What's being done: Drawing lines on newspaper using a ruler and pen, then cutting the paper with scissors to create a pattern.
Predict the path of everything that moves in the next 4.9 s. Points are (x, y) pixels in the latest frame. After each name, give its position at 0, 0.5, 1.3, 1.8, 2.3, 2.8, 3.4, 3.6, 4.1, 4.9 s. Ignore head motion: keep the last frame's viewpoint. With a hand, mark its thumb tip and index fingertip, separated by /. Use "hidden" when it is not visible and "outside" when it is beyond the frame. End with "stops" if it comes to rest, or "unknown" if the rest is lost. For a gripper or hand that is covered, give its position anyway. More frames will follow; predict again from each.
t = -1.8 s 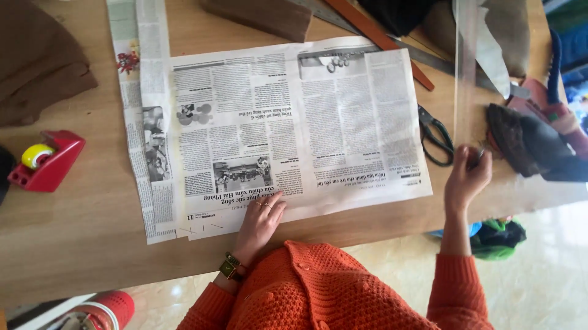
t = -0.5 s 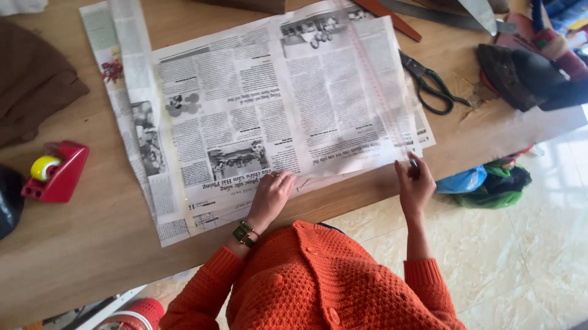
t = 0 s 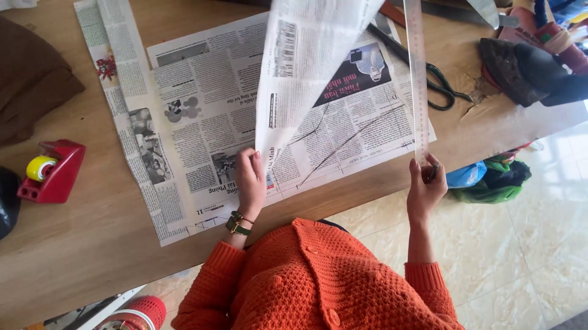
clear plastic ruler with red markings: (417, 78) (410, 101) (392, 94) (412, 99) (408, 93) (408, 93) (408, 93) (411, 88) stops
black pen: (428, 171) (419, 190) (429, 184) (438, 184) (465, 80) (486, 79) (446, 168) stops
newspaper sheet with taped strip: (253, 115) (258, 108) (263, 114) (281, 111) (281, 106) (284, 98) stops
large black-handled scissors: (430, 76) (430, 76) (430, 76) (430, 76) (436, 62) (450, 58) (462, 57) stops
left hand: (259, 156)/(260, 154) (304, 173)/(307, 169) (327, 188)/(319, 166) (389, 113)/(385, 86) (403, 101)/(391, 69) (406, 99)/(395, 68) stops
right hand: (415, 161)/(427, 156) (405, 178)/(420, 173) (413, 178)/(427, 170) (422, 181)/(432, 169) (439, 78)/(457, 62) (466, 67)/(482, 70) (433, 164)/(442, 150) (420, 169)/(436, 154) stops

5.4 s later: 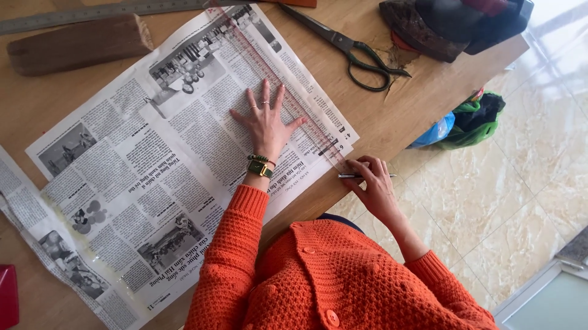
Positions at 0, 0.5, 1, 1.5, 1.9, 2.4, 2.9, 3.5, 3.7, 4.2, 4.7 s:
clear plastic ruler with red markings: (300, 112) (297, 112) (297, 110) (300, 114) (296, 109) (289, 102) (296, 110) (298, 117) (295, 125) (55, 191) (234, 240)
black pen: (366, 176) (366, 175) (366, 174) (381, 156) (350, 132) (264, 30) (371, 153) (367, 188) (363, 200) (311, 213) (310, 216)
left hand: (305, 118)/(282, 85) (306, 116)/(282, 84) (307, 116)/(282, 83) (307, 117)/(274, 78) (309, 118)/(272, 76) (311, 120)/(272, 74) (304, 121)/(271, 77) (306, 121)/(273, 83) (297, 124)/(259, 102) (94, 224)/(115, 222) (237, 236)/(227, 232)
right hand: (346, 180)/(349, 161) (344, 180)/(348, 159) (344, 180)/(349, 159) (373, 151)/(364, 147) (337, 128)/(336, 127) (257, 31)/(259, 38) (358, 152)/(359, 155) (356, 190)/(364, 183) (350, 198)/(356, 195) (292, 221)/(287, 202) (295, 219)/(292, 207)

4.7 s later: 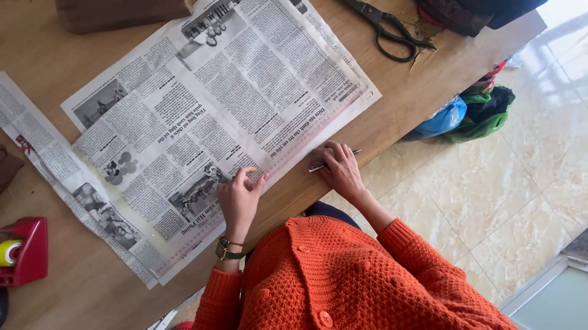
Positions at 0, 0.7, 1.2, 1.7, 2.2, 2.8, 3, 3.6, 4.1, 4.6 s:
black pen: (334, 160) (329, 145) (336, 137) (336, 139) (342, 143) (379, 105) (376, 104) (372, 102) (364, 115) (310, 148)
left hand: (266, 177)/(255, 176) (260, 180)/(248, 181) (258, 182)/(240, 177) (256, 182)/(241, 177) (256, 178)/(246, 173) (331, 137)/(333, 115) (336, 137)/(335, 113) (341, 137)/(338, 111) (332, 152)/(325, 131) (295, 186)/(280, 167)
right hand: (318, 166)/(316, 152) (318, 153)/(307, 132) (317, 144)/(312, 125) (315, 145)/(313, 128) (324, 139)/(321, 124) (365, 103)/(363, 99) (357, 100)/(359, 104) (356, 99)/(359, 105) (345, 112)/(347, 116) (291, 151)/(297, 149)

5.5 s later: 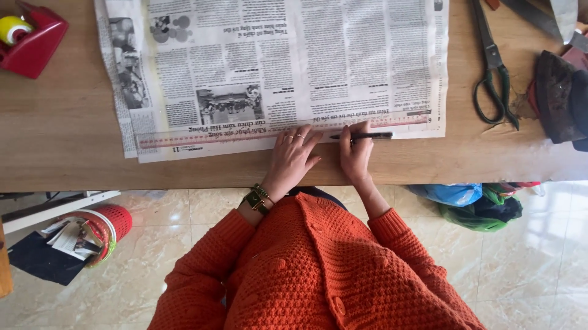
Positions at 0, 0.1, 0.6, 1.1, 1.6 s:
black pen: (362, 136) (348, 139) (287, 138) stops
left hand: (318, 159)/(319, 136) (310, 161)/(309, 140) (250, 167)/(238, 141) (249, 169)/(244, 141) (250, 167)/(242, 138)
right hand: (345, 128)/(347, 132) (330, 130)/(333, 133) (269, 132)/(275, 134) (271, 132)/(276, 135) (276, 132)/(280, 136)

